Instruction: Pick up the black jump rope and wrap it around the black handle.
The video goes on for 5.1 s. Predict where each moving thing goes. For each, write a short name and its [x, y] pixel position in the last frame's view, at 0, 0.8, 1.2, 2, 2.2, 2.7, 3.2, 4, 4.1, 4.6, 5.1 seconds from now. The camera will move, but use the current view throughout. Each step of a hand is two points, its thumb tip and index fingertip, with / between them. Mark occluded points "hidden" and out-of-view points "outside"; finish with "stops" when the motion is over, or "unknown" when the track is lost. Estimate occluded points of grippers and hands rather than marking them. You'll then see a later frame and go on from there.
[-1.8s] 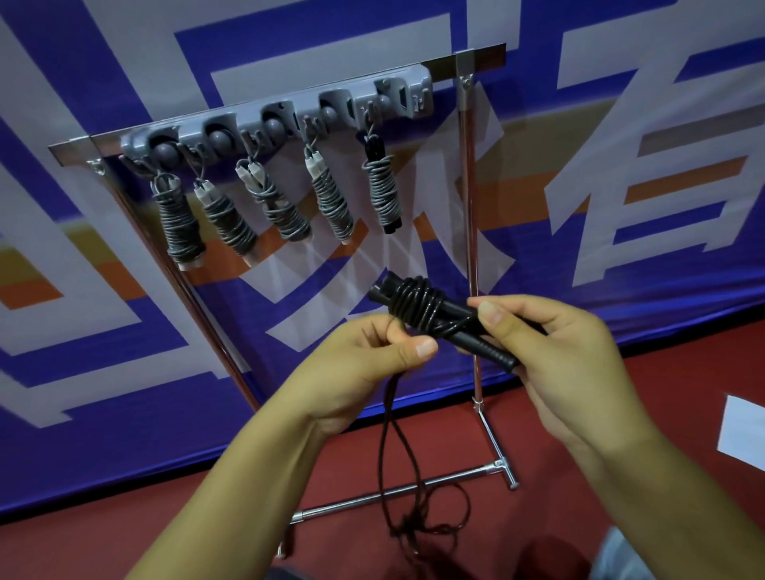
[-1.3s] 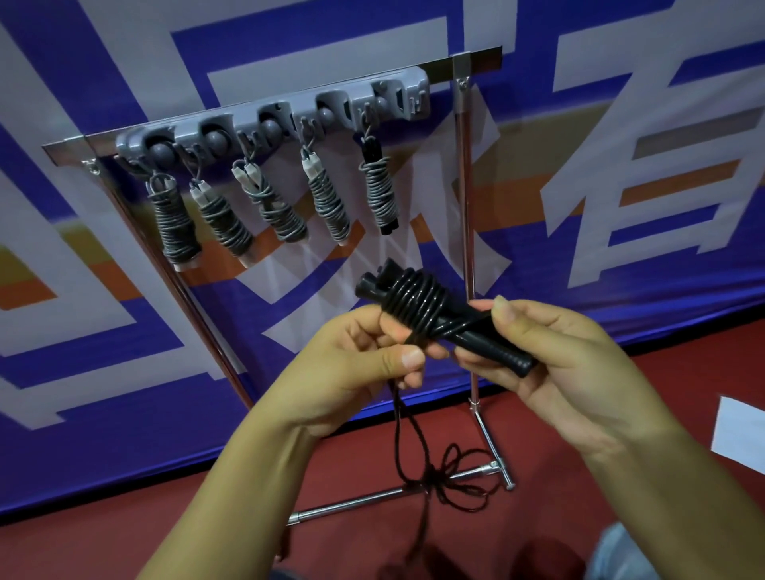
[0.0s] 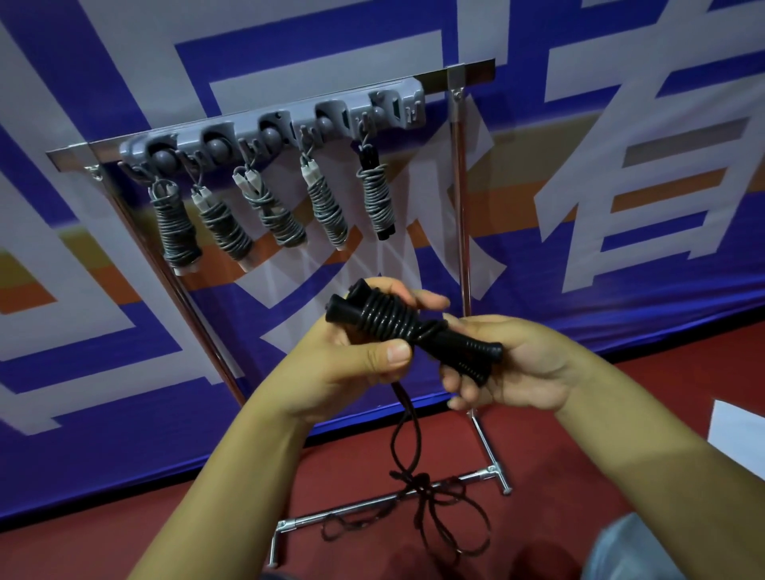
black jump rope: [412, 331] [417, 311] [422, 297] [427, 301] [427, 296] [418, 311] [415, 320] [417, 308] [418, 304] [417, 309] [439, 302]
left hand: [417, 349]/[416, 304] [419, 309]/[423, 304] [433, 304]/[417, 273] [354, 244]/[402, 263] [365, 243]/[405, 262] [355, 252]/[385, 276] [366, 258]/[382, 278] [370, 260]/[378, 244] [372, 255]/[390, 231] [369, 251]/[392, 232] [412, 302]/[439, 315]
right hand: [445, 317]/[432, 348] [435, 336]/[449, 295] [443, 321]/[454, 315] [465, 309]/[456, 315] [467, 309]/[461, 308] [442, 339]/[465, 315] [414, 367]/[431, 347] [435, 345]/[454, 351] [444, 334]/[456, 348] [433, 329]/[449, 341] [472, 303]/[482, 316]

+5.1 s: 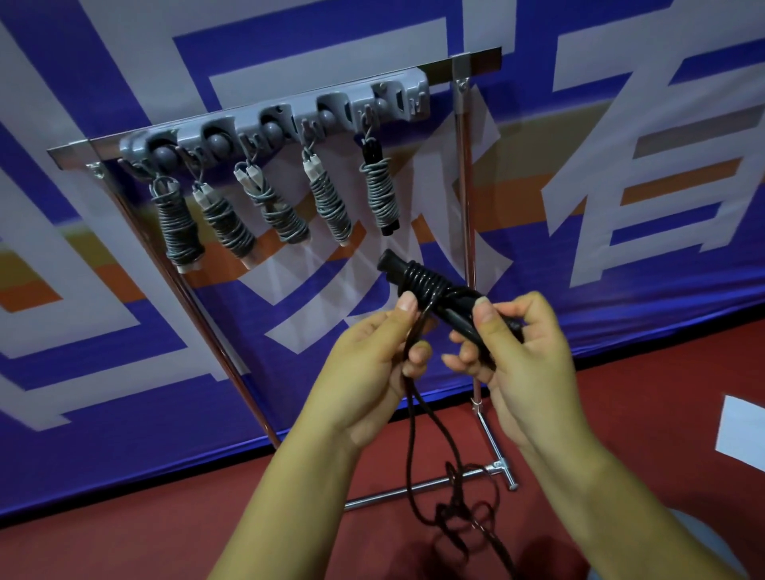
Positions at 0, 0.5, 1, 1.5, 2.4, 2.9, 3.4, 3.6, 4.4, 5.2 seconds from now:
black jump rope: [445, 300] [436, 304] [422, 324] [410, 307] [426, 322] [414, 322] [414, 319] [415, 318] [422, 319] [417, 313]
left hand: [418, 301]/[445, 314] [431, 350]/[444, 340] [418, 354]/[419, 286] [432, 323]/[413, 305] [428, 345]/[402, 326] [415, 343]/[410, 301] [424, 331]/[410, 307] [424, 329]/[414, 305] [393, 347]/[400, 311] [426, 338]/[418, 298]
right hand: [479, 302]/[490, 315] [475, 297]/[481, 319] [455, 321]/[418, 329] [443, 329]/[421, 316] [456, 319]/[422, 349] [439, 324]/[408, 355] [427, 341]/[424, 357] [427, 339]/[431, 365] [440, 323]/[447, 366] [418, 357]/[412, 311]

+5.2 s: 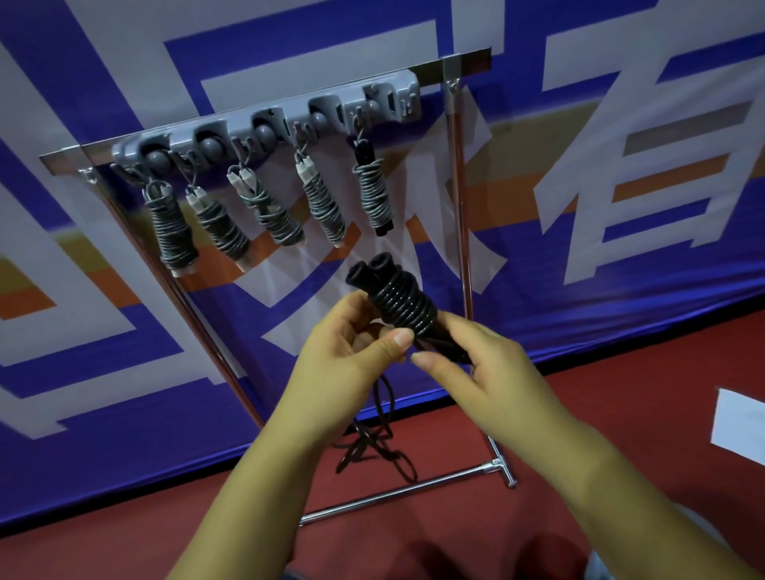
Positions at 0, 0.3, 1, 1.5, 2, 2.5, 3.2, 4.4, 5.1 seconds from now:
black jump rope: [410, 311] [416, 311] [411, 332] [420, 327] [396, 307] [414, 317] [414, 307] [407, 306] [412, 319]
left hand: [419, 335]/[411, 297] [420, 335]/[408, 293] [407, 383]/[413, 359] [430, 361]/[415, 354] [410, 332]/[389, 352] [410, 343]/[426, 335] [409, 342]/[404, 348] [419, 323]/[403, 286] [428, 339]/[383, 259]
right hand: [412, 354]/[406, 310] [424, 344]/[407, 336] [432, 339]/[416, 371] [430, 327]/[379, 348] [414, 345]/[420, 326] [444, 333]/[419, 339] [458, 316]/[418, 332] [425, 337]/[422, 341] [428, 347]/[421, 349]

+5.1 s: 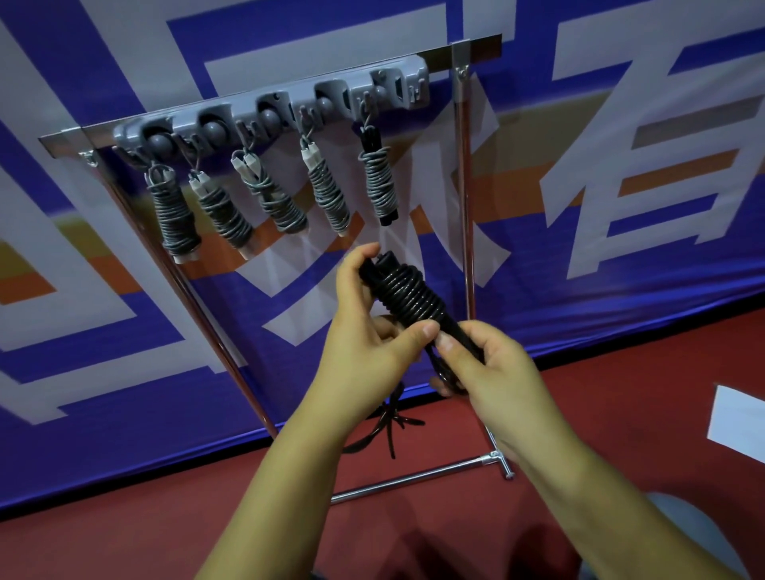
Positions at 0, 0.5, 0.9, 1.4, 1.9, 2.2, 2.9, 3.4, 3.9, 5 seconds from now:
left hand: [435, 327]/[392, 246] [442, 328]/[414, 252] [433, 314]/[390, 238] [425, 326]/[376, 243] [423, 327]/[415, 287] [432, 311]/[423, 283] [402, 370]/[421, 313] [406, 340]/[408, 351] [417, 332]/[423, 309] [414, 352]/[406, 320]
right hand: [434, 336]/[428, 338] [439, 329]/[449, 296] [438, 319]/[430, 327] [449, 316]/[428, 324] [446, 319]/[418, 327] [415, 352]/[431, 304] [441, 342]/[434, 314] [452, 329]/[428, 328] [449, 330]/[417, 339] [456, 326]/[448, 304]

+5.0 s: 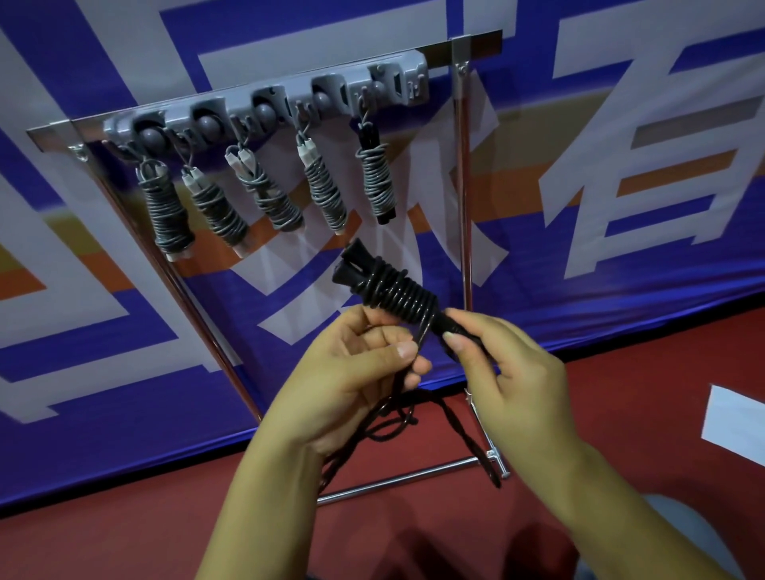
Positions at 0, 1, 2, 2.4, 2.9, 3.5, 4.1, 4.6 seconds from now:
black jump rope: [410, 301] [403, 303] [392, 316] [391, 310] [402, 305] [387, 298] [390, 306] [402, 310]
left hand: [413, 355]/[404, 323] [411, 325]/[406, 323] [418, 364]/[405, 325] [402, 346]/[405, 309] [411, 348]/[409, 313] [402, 318]/[400, 307] [415, 347]/[411, 318] [420, 384]/[411, 344]
right hand: [456, 329]/[447, 306] [401, 379]/[423, 302] [440, 344]/[427, 308] [432, 323]/[408, 341] [440, 325]/[405, 345] [414, 352]/[439, 298] [451, 319]/[433, 330] [466, 320]/[446, 336]

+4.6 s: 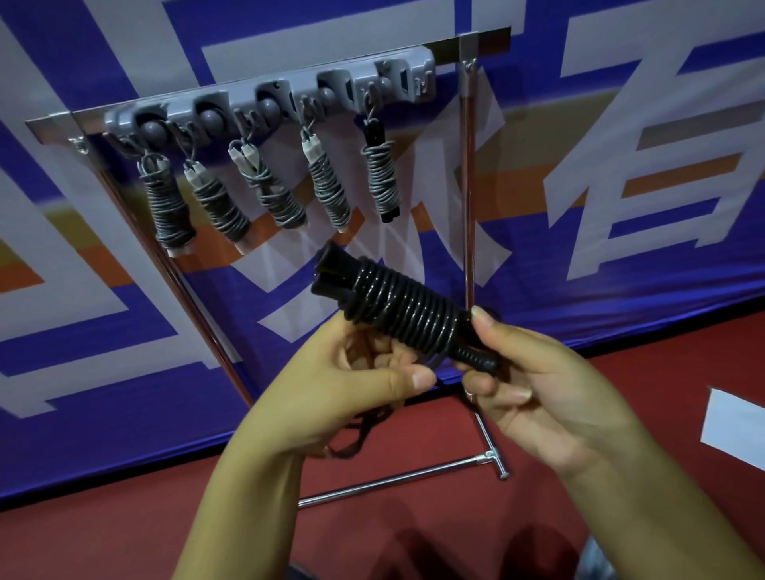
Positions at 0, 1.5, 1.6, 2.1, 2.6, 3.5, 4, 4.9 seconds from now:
black jump rope: [410, 311] [413, 327] [413, 325] [411, 309] [391, 303] [394, 329] [403, 320] [390, 305]
left hand: [428, 387]/[420, 346] [432, 375]/[435, 345] [428, 375]/[439, 355] [454, 354]/[440, 292] [428, 343]/[416, 306] [423, 389]/[426, 307] [438, 374]/[425, 320] [420, 347]/[415, 319]
right hand: [475, 322]/[454, 339] [472, 345]/[460, 350] [469, 343]/[459, 353] [458, 352]/[429, 353] [419, 374]/[422, 337] [455, 363]/[436, 358] [458, 341]/[414, 366] [441, 359]/[438, 333]

